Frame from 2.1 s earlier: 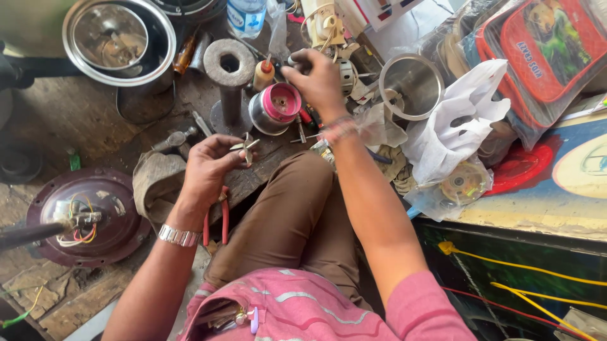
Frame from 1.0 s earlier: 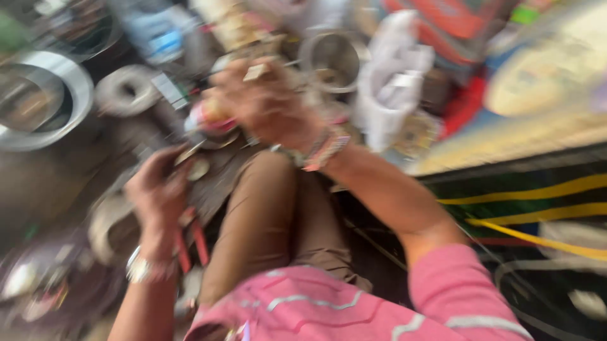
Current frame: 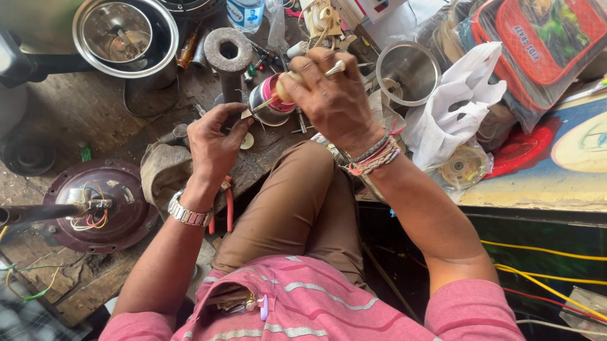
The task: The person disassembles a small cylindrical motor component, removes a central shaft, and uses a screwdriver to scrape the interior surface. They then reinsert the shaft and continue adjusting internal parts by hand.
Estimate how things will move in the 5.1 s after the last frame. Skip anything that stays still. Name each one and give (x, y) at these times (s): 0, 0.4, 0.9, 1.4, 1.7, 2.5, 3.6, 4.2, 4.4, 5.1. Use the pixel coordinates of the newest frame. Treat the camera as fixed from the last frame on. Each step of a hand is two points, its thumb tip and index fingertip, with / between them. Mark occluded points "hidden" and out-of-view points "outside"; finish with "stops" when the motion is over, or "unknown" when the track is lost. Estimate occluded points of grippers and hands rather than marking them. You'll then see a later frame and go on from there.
steel mixer jar with pink base: (269, 102) (269, 102) (269, 102) (269, 102) (277, 107) (267, 134) (194, 152) (202, 145) (202, 146) (228, 145)
small oil bottle with red cap: (285, 89) (292, 85) (307, 47) (268, 55) (267, 67) stops
metal mixer blade with shaft: (248, 113) (243, 112) (242, 113) (225, 114) (236, 118) hidden hidden hidden hidden hidden
left hand: (250, 120)/(246, 106) (247, 118)/(243, 104) (238, 121)/(234, 106) (225, 123)/(220, 109) (239, 123)/(235, 108) (252, 139)/(252, 122) (170, 136)/(191, 127) (188, 133)/(202, 123) (189, 135)/(203, 124) (224, 131)/(236, 124)
right hand: (292, 90)/(287, 74) (295, 89)/(289, 70) (298, 62)/(312, 31) (259, 67)/(273, 33) (292, 97)/(294, 78) (293, 110)/(269, 103) (266, 140)/(268, 128) (243, 145)/(241, 145) (243, 145)/(242, 146) (248, 132)/(250, 128)

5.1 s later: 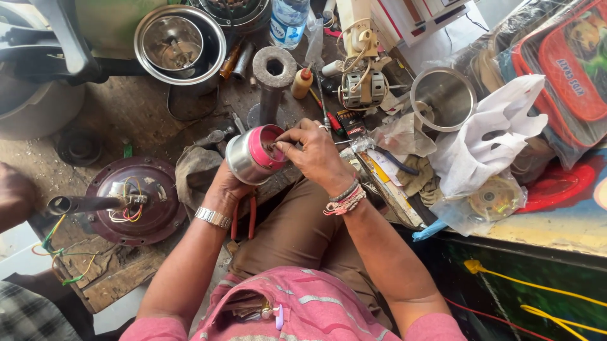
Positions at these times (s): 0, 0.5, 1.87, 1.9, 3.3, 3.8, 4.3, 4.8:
steel mixer jar with pink base: (254, 154) (257, 155) (235, 150) (237, 150) (243, 151) (257, 159) (266, 159) (272, 162)
round off-white plastic coupler: (274, 150) (274, 150) (274, 150) (274, 150) (294, 137) (278, 147) (289, 153) (281, 154)
left hand: (252, 141)/(264, 135) (256, 143)/(269, 137) (226, 138)/(239, 131) (227, 138)/(241, 131) (235, 139)/(247, 132) (259, 144)/(272, 137) (269, 150)/(275, 137) (271, 145)/(286, 139)
right hand: (277, 144)/(279, 140) (283, 150)/(277, 140) (277, 137)/(278, 129) (279, 134)/(278, 125) (289, 134)/(297, 131) (282, 154)/(275, 135) (285, 148)/(298, 145) (317, 137)/(293, 130)

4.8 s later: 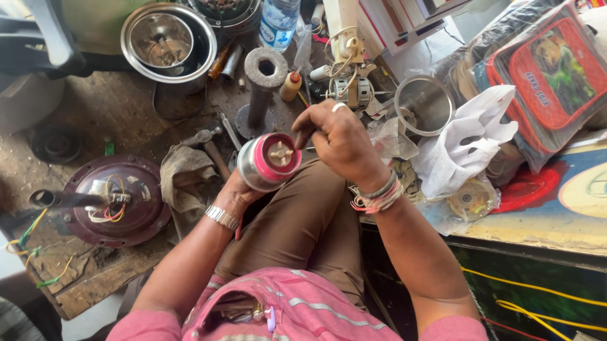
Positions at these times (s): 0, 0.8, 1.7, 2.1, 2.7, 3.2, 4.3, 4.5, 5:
steel mixer jar with pink base: (268, 162) (265, 155) (263, 165) (270, 170) (262, 166) (259, 163) (256, 154) stops
left hand: (267, 145)/(281, 140) (265, 143)/(277, 136) (265, 150)/(276, 146) (264, 176)/(268, 163) (258, 155)/(266, 148) (262, 156)/(269, 146) (255, 143)/(267, 136) stops
right hand: (315, 138)/(292, 131) (308, 136)/(304, 115) (300, 163)/(288, 149) (298, 178)/(293, 149) (294, 185)/(288, 142) (290, 169)/(291, 148) (272, 170)/(294, 151) (272, 158)/(284, 134) (277, 153)/(284, 138)

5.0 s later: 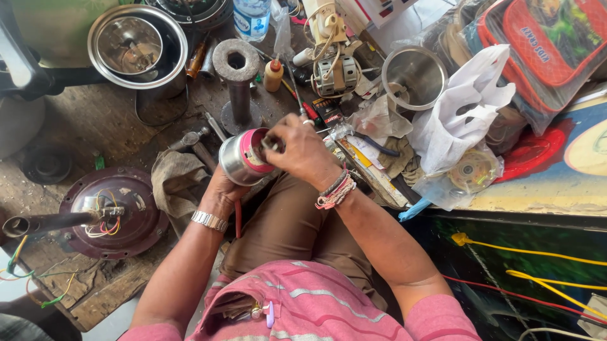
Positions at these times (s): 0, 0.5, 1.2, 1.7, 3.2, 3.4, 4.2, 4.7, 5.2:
left hand: (244, 143)/(256, 136) (236, 142)/(245, 136) (241, 145)/(252, 137) (244, 143)/(253, 138) (242, 144)/(251, 138) (235, 146)/(247, 140) (230, 141)/(242, 134) stops
right hand: (264, 151)/(269, 134) (280, 131)/(282, 122) (265, 151)/(260, 138) (285, 132)/(288, 119) (371, 41)/(369, 42) (372, 50)/(371, 46) (272, 127)/(284, 93) (299, 111)/(299, 104) (296, 122)/(280, 119)

